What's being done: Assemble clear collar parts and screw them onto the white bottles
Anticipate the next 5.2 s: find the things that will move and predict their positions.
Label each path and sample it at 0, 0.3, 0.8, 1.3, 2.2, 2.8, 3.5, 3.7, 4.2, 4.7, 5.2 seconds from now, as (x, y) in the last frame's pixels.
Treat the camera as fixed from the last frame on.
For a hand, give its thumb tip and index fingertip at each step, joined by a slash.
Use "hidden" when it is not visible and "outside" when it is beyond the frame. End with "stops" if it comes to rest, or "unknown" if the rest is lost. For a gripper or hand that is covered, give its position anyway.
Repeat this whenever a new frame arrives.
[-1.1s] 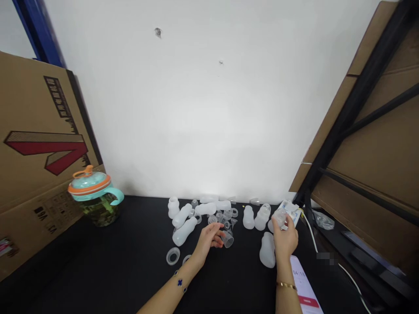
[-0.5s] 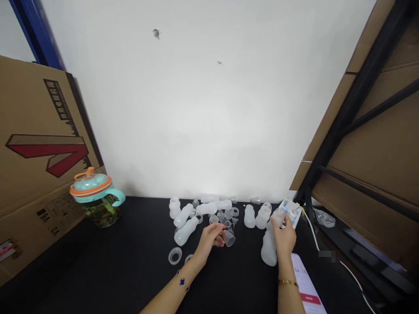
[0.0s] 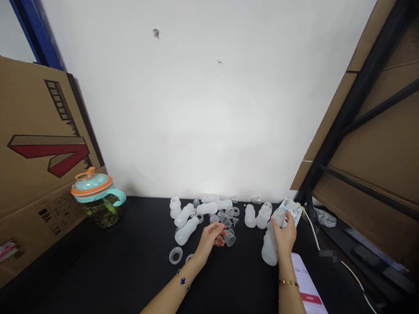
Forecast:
left hand: (224, 224)/(227, 228) (224, 223)/(226, 228) (220, 220)/(220, 223) (226, 240)/(225, 238) (225, 245)/(225, 243) (219, 232)/(219, 231) (210, 226)/(214, 222) (210, 226)/(214, 224) (210, 225)/(213, 227) (213, 225)/(216, 227) (217, 227)/(218, 229)
right hand: (274, 215)/(286, 210) (277, 216)/(285, 208) (244, 219)/(241, 213) (230, 229)/(226, 225) (228, 230)/(225, 228) (235, 230)/(229, 223) (233, 226)/(231, 228) (233, 224)/(232, 225) (237, 219)/(235, 220) stops

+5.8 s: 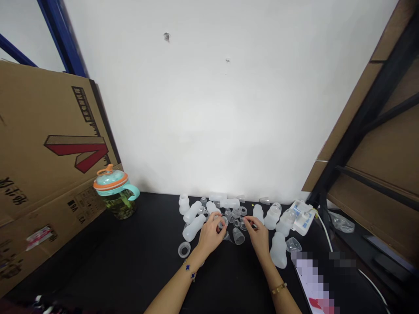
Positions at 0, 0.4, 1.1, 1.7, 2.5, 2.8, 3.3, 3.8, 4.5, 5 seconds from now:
left hand: (225, 225)/(225, 226) (222, 227)/(224, 226) (229, 224)/(227, 214) (225, 226)/(223, 222) (230, 226)/(227, 213) (231, 227)/(228, 214) stops

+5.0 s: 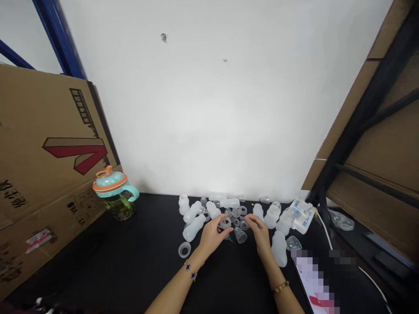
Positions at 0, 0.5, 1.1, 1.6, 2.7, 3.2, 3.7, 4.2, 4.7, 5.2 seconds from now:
clear screw collar ring: (225, 222) (225, 222) (226, 223) (226, 223) (225, 222) (225, 223) (224, 222) (222, 219) (217, 217) (218, 215)
left hand: (232, 227)/(228, 216) (232, 227)/(229, 216) (232, 227)/(228, 216) (232, 228)/(229, 216) (231, 227)/(228, 216) (231, 227)/(228, 216) (231, 227)/(228, 215) (229, 222)/(225, 213) (214, 208)/(224, 213) (214, 209)/(223, 211)

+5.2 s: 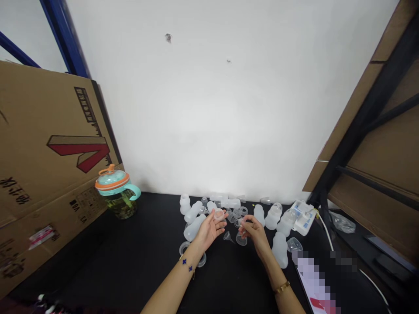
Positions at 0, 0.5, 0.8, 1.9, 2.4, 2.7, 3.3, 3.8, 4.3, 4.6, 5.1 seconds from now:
clear screw collar ring: (219, 215) (224, 217) (226, 217) (232, 225) (233, 226) (234, 227) (234, 227) (234, 228) (235, 228) (238, 226) (235, 225)
clear silicone nipple: (242, 224) (235, 230) (236, 230) (236, 229) stops
left hand: (215, 209)/(225, 211) (225, 222)/(223, 211) (225, 217)/(227, 212) (234, 232)/(234, 219) (235, 232)/(234, 221) (235, 233)/(235, 222) (237, 234)/(237, 223) (238, 235)/(238, 224) (237, 233)/(235, 221) (237, 234)/(234, 221) (235, 227)/(231, 224)
right hand: (242, 221)/(243, 221) (236, 228)/(239, 229) (236, 228)/(239, 231) (236, 228)/(237, 228) (235, 227)/(238, 228) (235, 227)/(238, 228) (236, 229)/(236, 223) (236, 229)/(235, 224) (236, 228)/(233, 224) (239, 226)/(236, 227) (235, 226)/(234, 228)

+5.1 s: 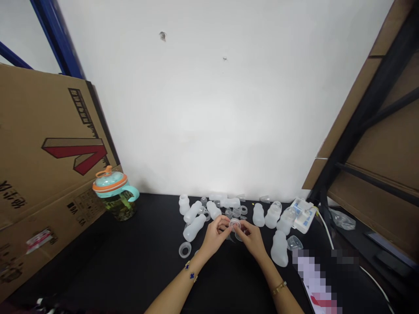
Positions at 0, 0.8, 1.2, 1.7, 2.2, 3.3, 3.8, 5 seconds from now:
right hand: (234, 225)/(233, 227) (233, 229)/(230, 225) (234, 229)/(232, 227) (234, 228)/(233, 231) (233, 230)/(230, 227) (231, 232)/(230, 230) stops

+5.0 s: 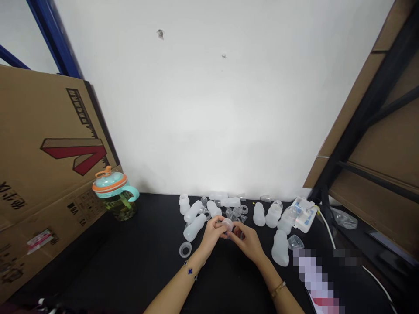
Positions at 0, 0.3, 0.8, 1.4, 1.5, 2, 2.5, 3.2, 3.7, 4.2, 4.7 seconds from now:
right hand: (230, 232)/(229, 228) (229, 232)/(229, 228) (231, 228)/(231, 226) (233, 229)/(231, 229) (233, 229)/(232, 230) (233, 229)/(232, 230) (233, 228)/(233, 231) (234, 225)/(231, 232) (235, 224)/(233, 232) (235, 224)/(230, 227) (232, 226)/(229, 222)

